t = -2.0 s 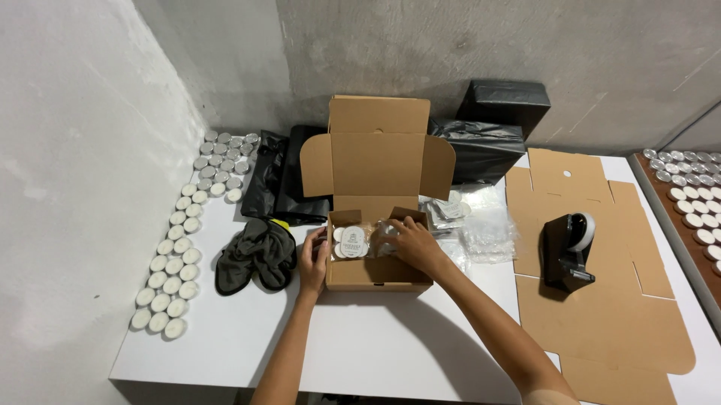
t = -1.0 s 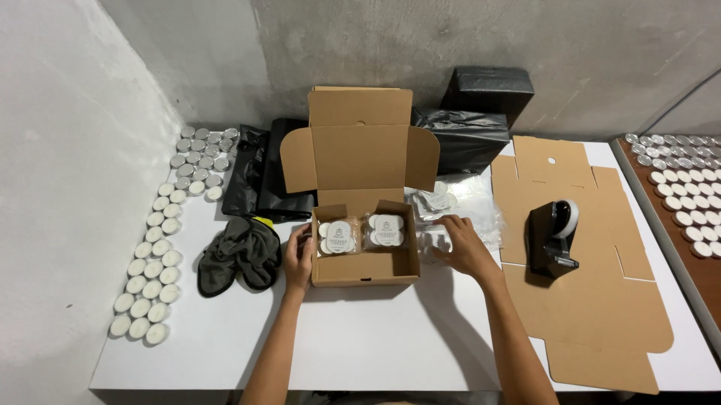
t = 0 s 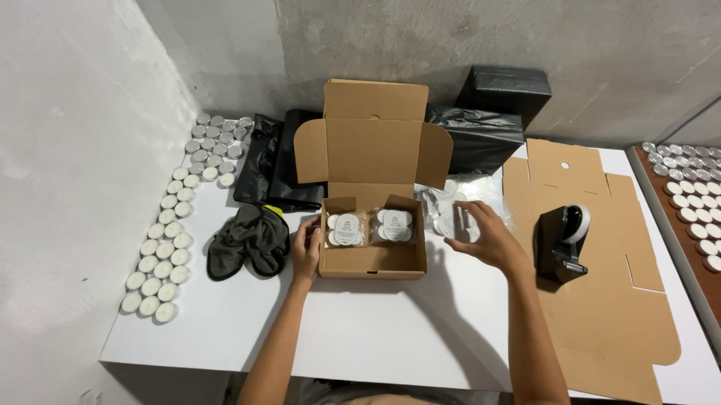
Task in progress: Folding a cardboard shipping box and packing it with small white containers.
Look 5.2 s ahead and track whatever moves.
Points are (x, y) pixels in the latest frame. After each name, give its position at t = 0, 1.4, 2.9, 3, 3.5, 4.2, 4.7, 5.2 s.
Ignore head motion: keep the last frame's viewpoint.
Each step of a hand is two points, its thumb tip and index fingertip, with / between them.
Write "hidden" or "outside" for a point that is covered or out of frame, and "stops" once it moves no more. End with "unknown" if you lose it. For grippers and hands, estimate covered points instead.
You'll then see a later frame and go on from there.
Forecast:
bagged pack of white tealights: (455, 220) (345, 226) stops
bagged pack of white tealights: (446, 196) (446, 196) (446, 196) (446, 196) (446, 196) (457, 191) (458, 198) (471, 210)
right hand: (449, 245)/(457, 204) (360, 244)/(354, 214) (362, 245)/(348, 225) (365, 237)/(348, 223) (453, 200)/(459, 186) (445, 201)/(474, 174) (459, 197)/(480, 186) (473, 215)/(477, 190)

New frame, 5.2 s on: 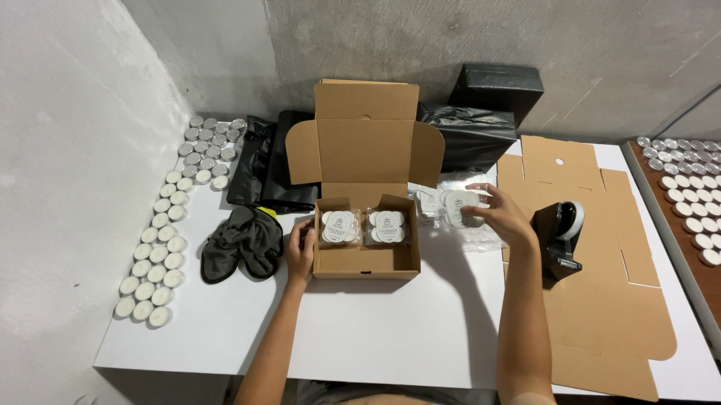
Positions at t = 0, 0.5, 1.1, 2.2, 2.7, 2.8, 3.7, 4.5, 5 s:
bagged pack of white tealights: (462, 208) (384, 252) stops
bagged pack of white tealights: (428, 202) (428, 202) (428, 202) (428, 202) (430, 204) (430, 204) (379, 232) (342, 256) (339, 256)
right hand: (464, 213)/(468, 189) (380, 255)/(379, 241) (388, 251)/(386, 244) (410, 219)/(405, 214) (437, 194)/(456, 197) (438, 197)/(452, 202) (384, 234)/(380, 210) (348, 254)/(353, 246) (350, 264)/(349, 253)

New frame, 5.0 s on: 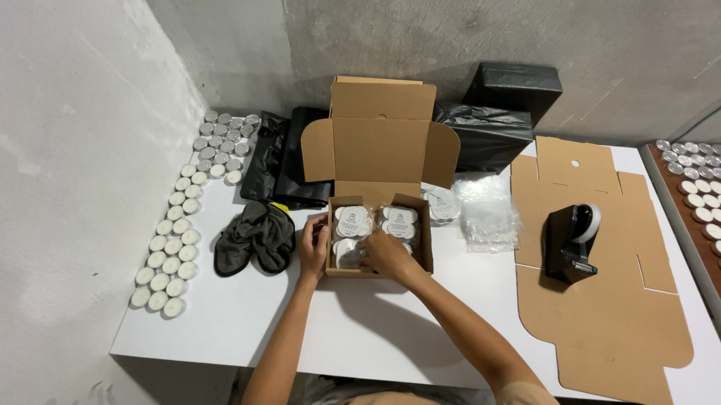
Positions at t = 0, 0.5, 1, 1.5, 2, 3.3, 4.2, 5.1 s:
bagged pack of white tealights: (442, 204) (442, 204) (442, 204) (442, 204) (442, 204) (449, 203) (351, 255) (345, 259)
right hand: (362, 262)/(360, 250) (353, 265)/(341, 247) (358, 266)/(342, 250) (366, 266)/(357, 249) (369, 267)/(361, 257) (451, 204)/(465, 201) (371, 257)/(361, 238) (350, 264)/(341, 247)

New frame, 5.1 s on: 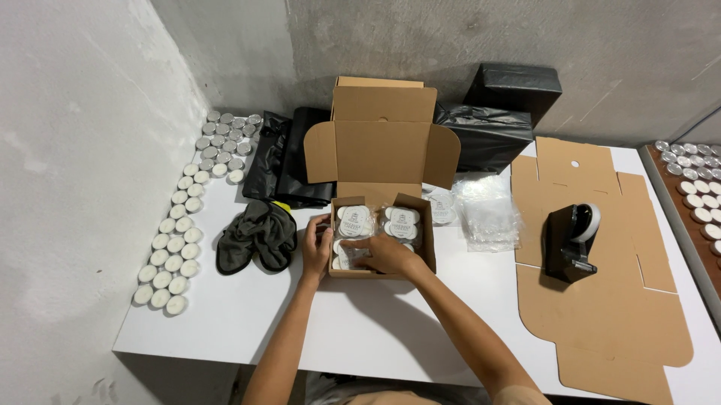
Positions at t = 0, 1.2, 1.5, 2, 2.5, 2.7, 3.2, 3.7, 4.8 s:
open brown cardboard box: (382, 213) (382, 212) (382, 211) (383, 210) (392, 229) (398, 238) stops
bagged pack of white tealights: (417, 252) (417, 252) (417, 252) (417, 252) (417, 252) (417, 252) (436, 281) (428, 291) (423, 291)
bagged pack of white tealights: (351, 254) (384, 289) stops
left hand: (330, 226)/(328, 216) (330, 205)/(325, 191) (331, 200)/(332, 194) (334, 202)/(333, 195) (345, 210)/(339, 211) (350, 224)/(348, 227) (346, 224)/(350, 234) (346, 223)/(349, 239) (348, 223)/(350, 241)
right hand: (354, 263)/(345, 245) (419, 206)/(436, 190) (412, 198)/(429, 190) (420, 193)/(418, 195) (435, 213)/(431, 215) (444, 225)/(439, 227) (417, 284)/(418, 268) (404, 290)/(420, 248) (429, 297)/(438, 260)

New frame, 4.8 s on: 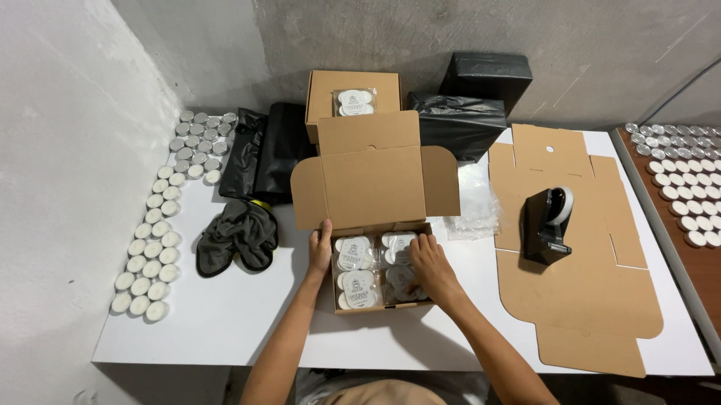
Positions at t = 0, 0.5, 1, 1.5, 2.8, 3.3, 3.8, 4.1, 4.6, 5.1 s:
open brown cardboard box: (379, 231) (371, 228) (354, 226) (354, 226) (353, 225) (354, 226) stops
bagged pack of white tealights: hidden hidden (424, 218) (454, 221) (375, 283) (375, 282) (378, 282) (379, 275) (380, 283) (380, 283)
left hand: (328, 220)/(330, 238) (321, 213)/(323, 231) (302, 215)/(306, 230) (302, 217)/(306, 229) (302, 216)/(305, 232) (303, 213)/(306, 229) (304, 216)/(307, 234) (305, 215)/(309, 232) stops
right hand: (411, 289)/(418, 252) (426, 242)/(426, 233) (411, 225)/(436, 196) (450, 232)/(463, 200) (385, 290)/(364, 275) (399, 280)/(379, 273) (395, 284)/(370, 284) (394, 282)/(370, 283) (360, 260)/(360, 256) (351, 261)/(344, 248)

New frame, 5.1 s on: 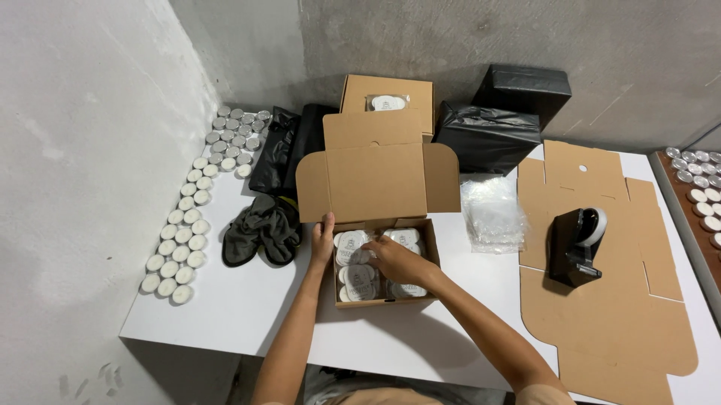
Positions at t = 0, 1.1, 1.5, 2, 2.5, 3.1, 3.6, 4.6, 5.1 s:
right hand: (372, 262)/(366, 248) (383, 291)/(371, 282) (381, 284)/(372, 270) (389, 259)/(389, 244) (369, 276)/(363, 271) (364, 298)/(347, 285) (380, 274)/(367, 261) (400, 302)/(390, 289) (404, 297)/(394, 280)

